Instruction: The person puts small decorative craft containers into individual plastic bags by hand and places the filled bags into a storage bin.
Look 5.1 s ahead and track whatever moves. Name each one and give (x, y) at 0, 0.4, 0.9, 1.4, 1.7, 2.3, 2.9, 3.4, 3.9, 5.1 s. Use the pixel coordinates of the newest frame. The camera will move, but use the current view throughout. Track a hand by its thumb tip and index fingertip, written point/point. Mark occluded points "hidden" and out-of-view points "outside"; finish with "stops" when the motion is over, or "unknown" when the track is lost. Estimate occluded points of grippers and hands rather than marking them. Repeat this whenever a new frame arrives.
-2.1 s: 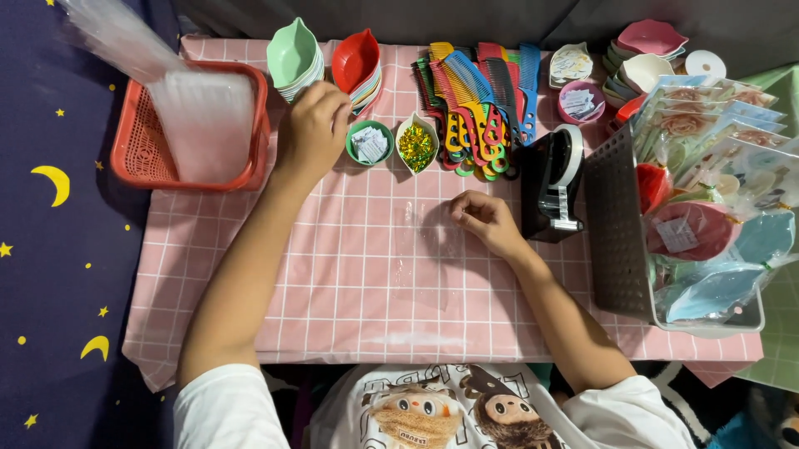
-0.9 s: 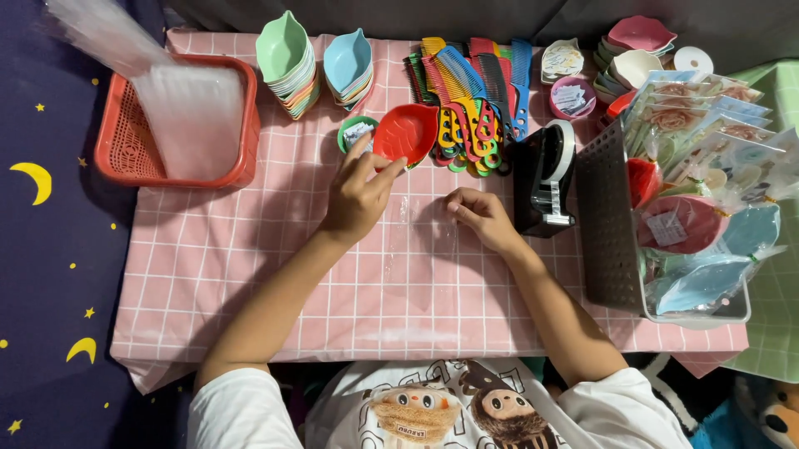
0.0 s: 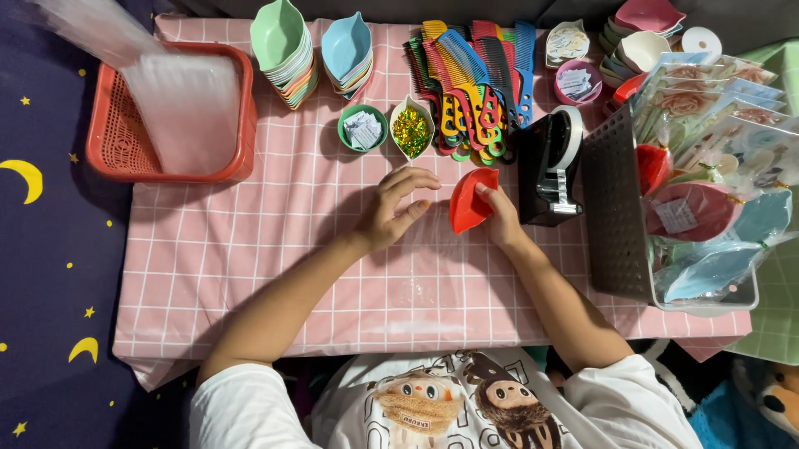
red leaf-shaped dish: (472, 200) (478, 199) (502, 170) (465, 183) (457, 191) (450, 197) (435, 201) (395, 197) (364, 193) (370, 192)
clear plastic bag: (433, 249) (436, 247) (437, 245) (436, 251) (436, 249) (438, 246) (426, 243) (376, 241) (338, 237) (341, 240)
left hand: (431, 204)/(438, 187) (444, 232)/(446, 209) (430, 213)/(438, 207) (436, 216)/(439, 216) (438, 214)/(445, 208) (430, 205)/(426, 184) (425, 202)/(426, 177) (382, 201)/(393, 160) (351, 201)/(371, 154) (357, 201)/(367, 164)
right hand: (477, 184)/(479, 191) (483, 185)/(478, 192) (514, 162)/(499, 165) (487, 171)/(478, 169) (473, 176)/(465, 178) (470, 190)/(458, 167) (442, 209)/(449, 155) (459, 182)/(451, 170) (437, 182)/(431, 176) (377, 122)/(375, 117)

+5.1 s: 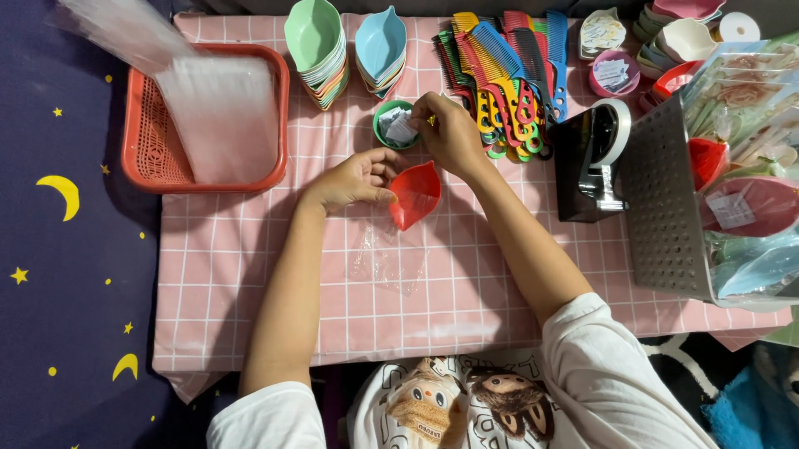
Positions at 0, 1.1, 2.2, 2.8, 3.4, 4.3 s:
red leaf-shaped dish: (415, 195) (446, 176) (439, 157) (443, 171) (447, 155) (501, 168)
clear plastic bag: (392, 247) (448, 235) (446, 220) (437, 214) (439, 201) (496, 203)
small white paper label: (406, 123) (449, 165) (440, 161) (443, 174) (448, 157) (502, 169)
left hand: (401, 204)/(408, 165) (437, 187)/(434, 152) (427, 168)/(421, 138) (424, 160)/(419, 135) (440, 173)/(438, 151) (489, 170)/(490, 156)
right hand: (416, 122)/(414, 116) (460, 157)/(451, 153) (453, 174)/(437, 96) (457, 172)/(431, 120) (464, 132)/(456, 104) (535, 154)/(523, 133)

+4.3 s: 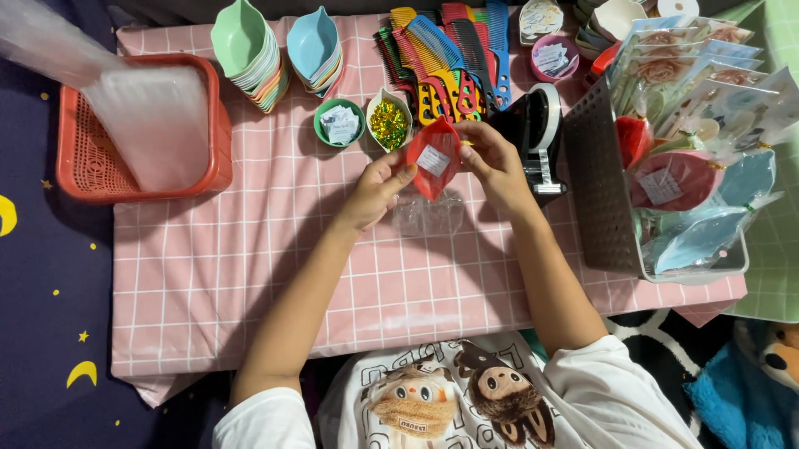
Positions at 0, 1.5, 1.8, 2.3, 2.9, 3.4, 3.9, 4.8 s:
red leaf-shaped dish: (432, 158) (435, 197) (429, 201) (428, 203) (426, 200) (427, 181) (426, 172) (425, 156)
clear plastic bag: (431, 193) (435, 202) (429, 200) (428, 200) (426, 195) (428, 177) (427, 169) (430, 152)
small white paper label: (433, 160) (434, 195) (429, 201) (427, 201) (425, 200) (426, 183) (427, 174) (426, 158)
left hand: (420, 161)/(425, 148) (422, 174)/(430, 160) (416, 169)/(426, 161) (416, 166)/(426, 159) (403, 161)/(416, 151) (405, 162)/(408, 145) (403, 162)/(407, 147) (400, 164)/(405, 154)
right hand: (460, 143)/(450, 123) (452, 149)/(454, 151) (451, 148)/(450, 150) (437, 166)/(442, 157) (453, 147)/(461, 118) (438, 156)/(432, 148) (451, 152)/(444, 136) (444, 164)/(449, 164)

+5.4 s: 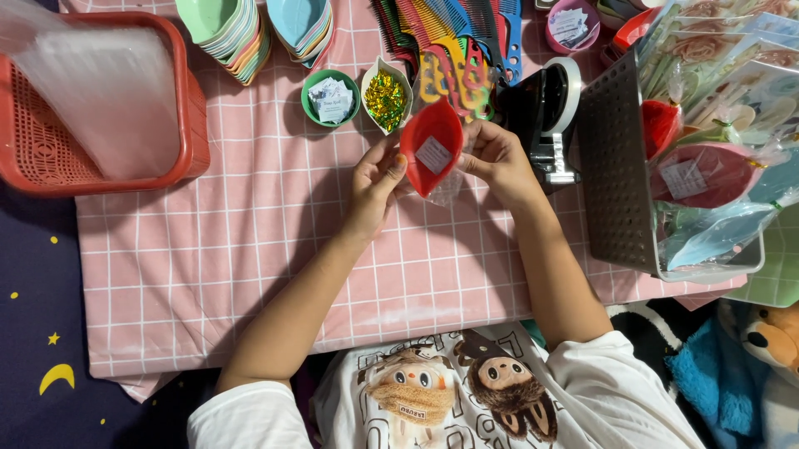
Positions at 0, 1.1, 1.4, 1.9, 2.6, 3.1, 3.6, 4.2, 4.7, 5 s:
red leaf-shaped dish: (431, 148) (424, 193) (432, 202) (428, 214) (430, 205) (429, 209) (434, 221) (437, 224) (461, 200) (462, 198)
clear plastic bag: (436, 142) (425, 188) (429, 198) (425, 208) (425, 203) (424, 203) (428, 212) (435, 221) (459, 197) (461, 196)
small white paper label: (433, 155) (426, 194) (434, 206) (432, 218) hidden hidden hidden hidden hidden hidden
left hand: (404, 155)/(403, 130) (412, 162)/(422, 151) (426, 169)/(421, 154) (426, 170)/(426, 169) (419, 169)/(416, 163) (413, 163)/(416, 164) (416, 161)/(413, 160) (425, 169)/(419, 161) (365, 139)/(373, 131) (375, 111)/(382, 105)
right hand: (450, 158)/(453, 147) (431, 150)/(418, 158) (432, 148)/(422, 174) (434, 159)/(424, 180) (433, 160)/(422, 169) (425, 173)/(424, 182) (421, 182)/(425, 189) (421, 186)/(421, 185) (454, 143)/(458, 166) (455, 143)/(457, 169)

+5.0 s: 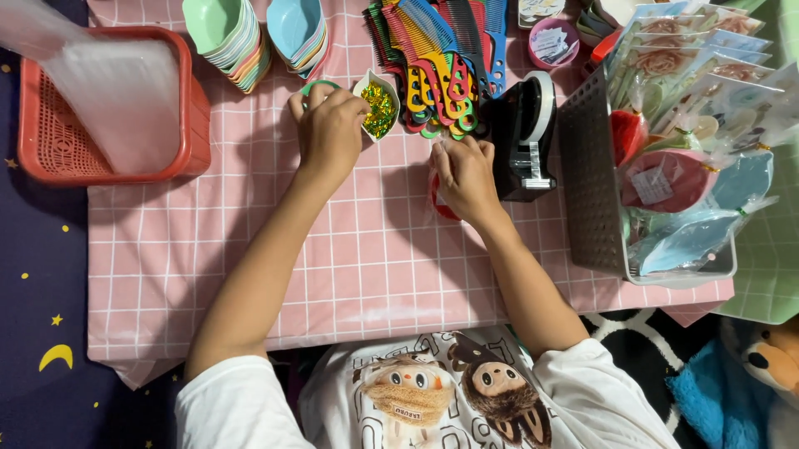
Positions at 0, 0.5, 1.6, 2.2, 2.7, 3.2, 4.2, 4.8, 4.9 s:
left hand: (363, 118)/(369, 113) (363, 102)/(378, 113) (354, 106)/(369, 107) (358, 100)/(376, 92) (351, 99)/(374, 86) (359, 102)/(367, 106) (392, 133)/(403, 124) (357, 95)/(362, 101) (356, 88)/(361, 95)
right hand: (433, 146)/(436, 172) (441, 143)/(443, 170) (439, 146)/(442, 176) (437, 146)/(441, 176) (436, 147)/(439, 177) (437, 148)/(441, 176) (435, 149)/(421, 148) (430, 154)/(436, 151) (431, 154)/(437, 152)

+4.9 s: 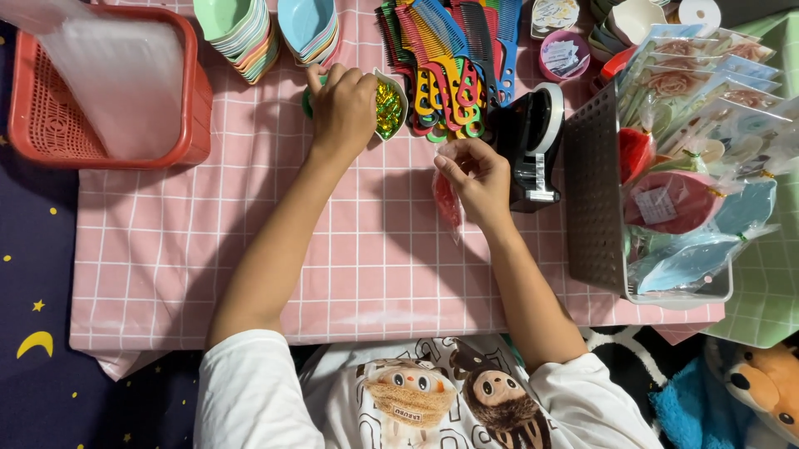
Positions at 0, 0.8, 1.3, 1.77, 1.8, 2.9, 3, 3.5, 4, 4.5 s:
red leaf-shaped dish: (446, 197) (444, 200) (443, 201) (443, 201) (443, 201) (443, 200) (443, 200) (441, 202) (430, 207) (435, 208)
clear plastic bag: (447, 202) (445, 204) (445, 205) (444, 204) (444, 204) (444, 204) (444, 204) (442, 205) (432, 210) (437, 211)
gold twist tie: hidden hidden hidden hidden hidden hidden hidden (406, 124) (424, 168) (425, 172)
left hand: (365, 85)/(370, 93) (378, 95)/(378, 102) (361, 90)/(375, 96) (383, 104)/(381, 109) (383, 101)/(382, 107) (351, 100)/(372, 99) (350, 100)/(373, 98) (390, 122)/(396, 122) (417, 174)/(422, 168) (427, 174)/(433, 168)
right hand: (438, 158)/(444, 156) (434, 160)/(441, 159) (433, 161)/(440, 160) (432, 161)/(438, 160) (433, 161)/(438, 160) (432, 161)/(438, 161) (432, 161)/(438, 162) (432, 159)/(437, 159) (426, 162)/(432, 157) (421, 167)/(431, 161)

